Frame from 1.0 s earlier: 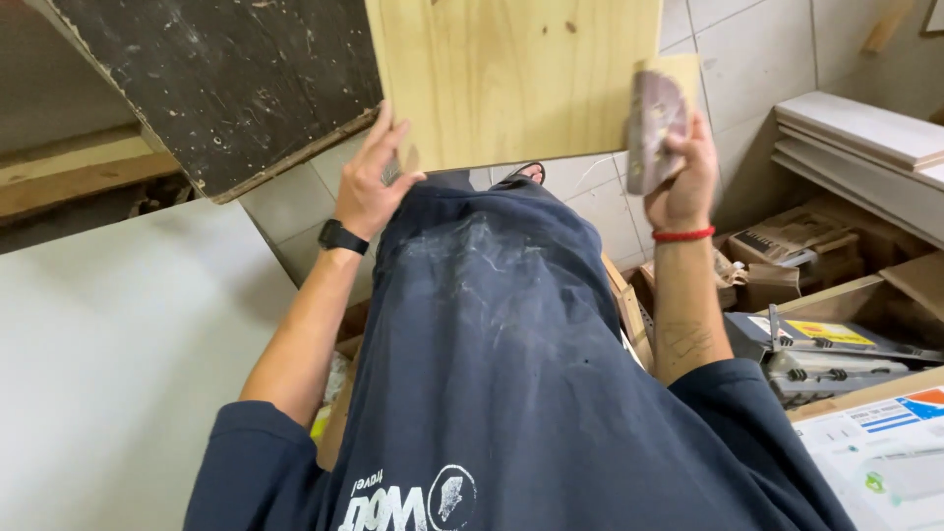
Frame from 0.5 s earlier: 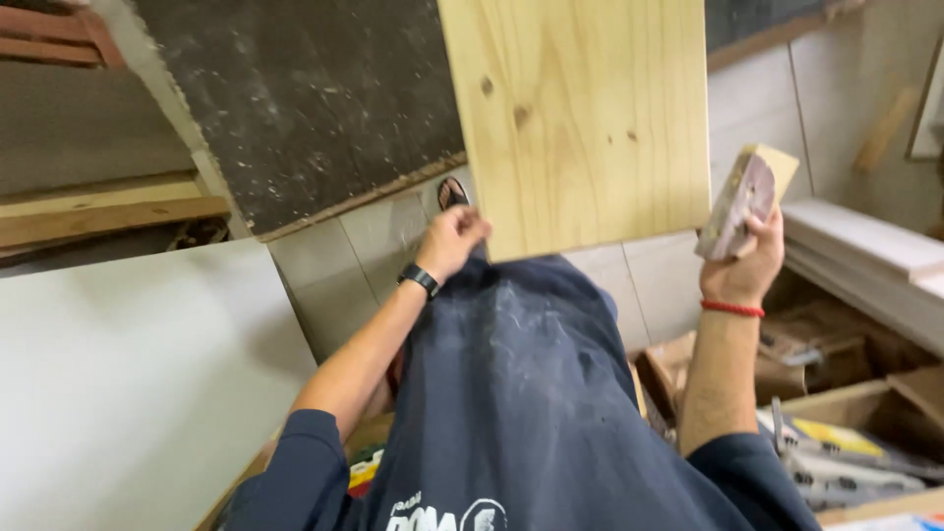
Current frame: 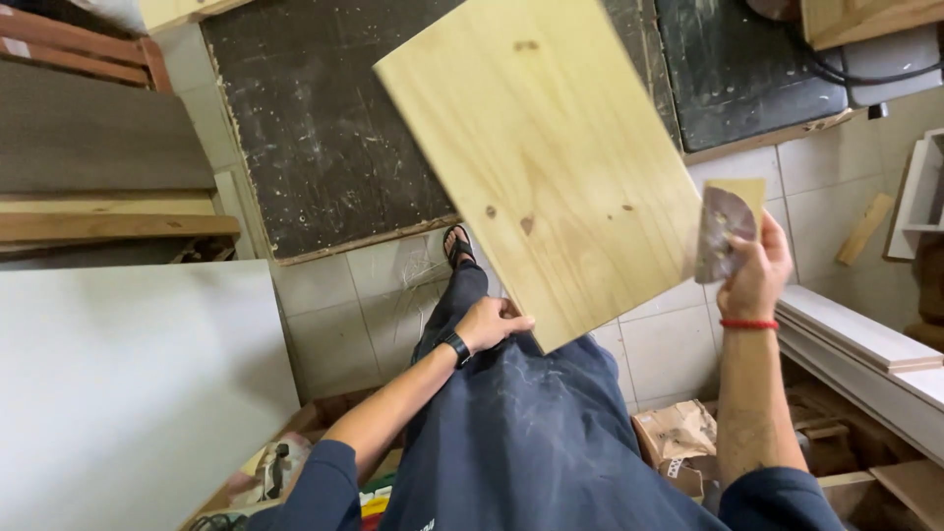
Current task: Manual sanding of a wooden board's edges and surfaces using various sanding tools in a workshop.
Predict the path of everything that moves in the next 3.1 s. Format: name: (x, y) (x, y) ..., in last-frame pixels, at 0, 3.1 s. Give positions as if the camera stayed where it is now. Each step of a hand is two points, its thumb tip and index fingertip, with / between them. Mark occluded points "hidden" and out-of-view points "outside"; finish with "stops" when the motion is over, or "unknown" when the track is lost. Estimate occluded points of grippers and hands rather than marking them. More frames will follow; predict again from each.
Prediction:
rectangular pine board: (538, 159) (560, 118)
wooden sanding block with sandpaper: (729, 229) (644, 257)
left hand: (533, 322)/(521, 325) (621, 115)/(620, 62)
right hand: (731, 243)/(750, 207) (633, 272)/(660, 253)

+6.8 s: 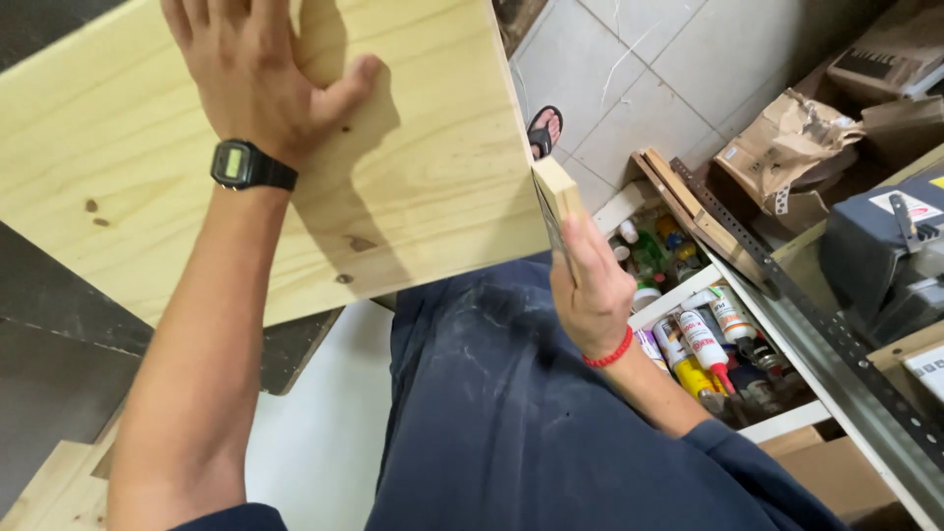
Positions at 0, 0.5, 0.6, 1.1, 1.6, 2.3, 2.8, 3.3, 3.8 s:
rectangular pine board: (280, 148) (236, 127) (234, 124) (213, 126) (199, 126) (201, 130) (215, 132) (225, 133) (237, 141)
wooden sanding block with sandpaper: (561, 211) (521, 137) (675, 64) (516, 43) outside outside outside outside outside
left hand: (377, 49)/outside (368, 66)/outside (371, 63)/outside (356, 56)/outside (358, 62)/outside (359, 59)/outside (365, 61)/outside stops
right hand: (569, 241)/(572, 221) (554, 191)/(555, 142) (671, 120)/(730, 52) (528, 82)/(541, 29) (508, 26)/outside (514, 51)/outside outside (511, 57)/outside (504, 24)/outside

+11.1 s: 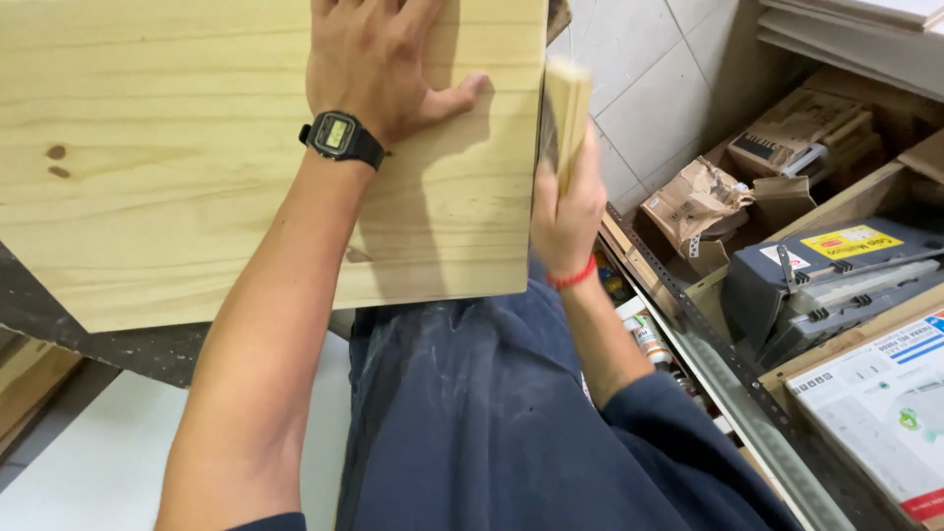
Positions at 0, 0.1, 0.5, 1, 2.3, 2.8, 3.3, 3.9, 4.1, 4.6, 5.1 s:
rectangular pine board: hidden (260, 127) (262, 132) (252, 133) (314, 192) (314, 216) (270, 183) (252, 198) (257, 197) (254, 208) (247, 222)
wooden sanding block with sandpaper: (563, 121) (566, 104) (574, 27) (571, 36) (695, 331) (659, 313) (676, 284) (629, 304) (628, 318) (564, 280) (508, 276)
right hand: (552, 155)/(585, 109) (553, 146)/(591, 100) (563, 68)/(617, 3) (562, 77)/outside (694, 347)/(739, 309) (664, 326)/(688, 282) (689, 301)/(705, 259) (642, 348)/(613, 271) (625, 358)/(603, 290) (567, 305)/(556, 251) (520, 295)/(509, 259)

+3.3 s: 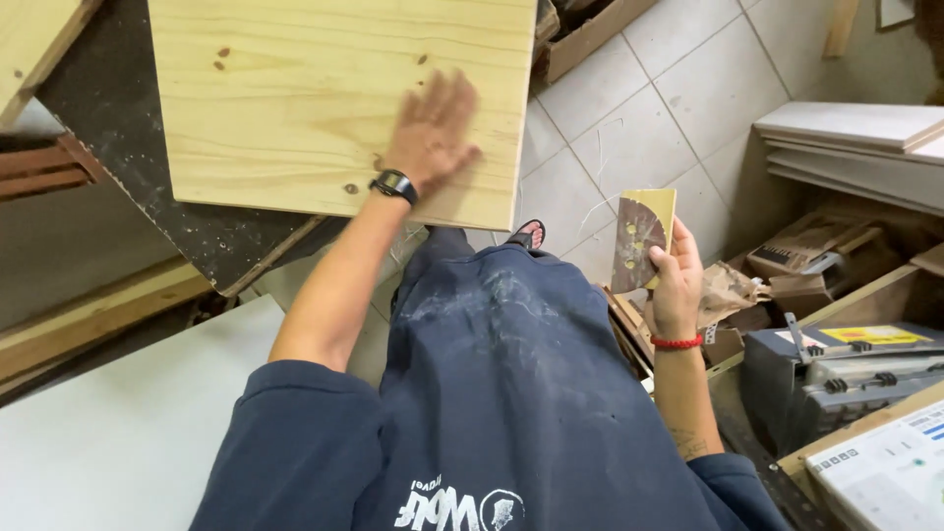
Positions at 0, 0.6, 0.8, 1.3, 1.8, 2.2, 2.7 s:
rectangular pine board: (342, 81) (327, 92) (330, 96) (326, 103) (318, 110) (315, 97) (317, 96)
wooden sanding block with sandpaper: (643, 239) (582, 193) (575, 185) (533, 177) (495, 192) (554, 183) (470, 210)
left hand: (477, 149)/(474, 90) (491, 229)/(496, 176) (364, 188)/(348, 133) (391, 186)/(355, 131) (444, 217)/(411, 135) (468, 201)/(421, 131) (378, 114)/(335, 56)
right hand: (654, 252)/(669, 218) (589, 221)/(574, 176) (570, 217)/(560, 172) (532, 190)/(532, 160) (504, 219)/(495, 165) (547, 202)/(563, 167) (473, 223)/(469, 207)

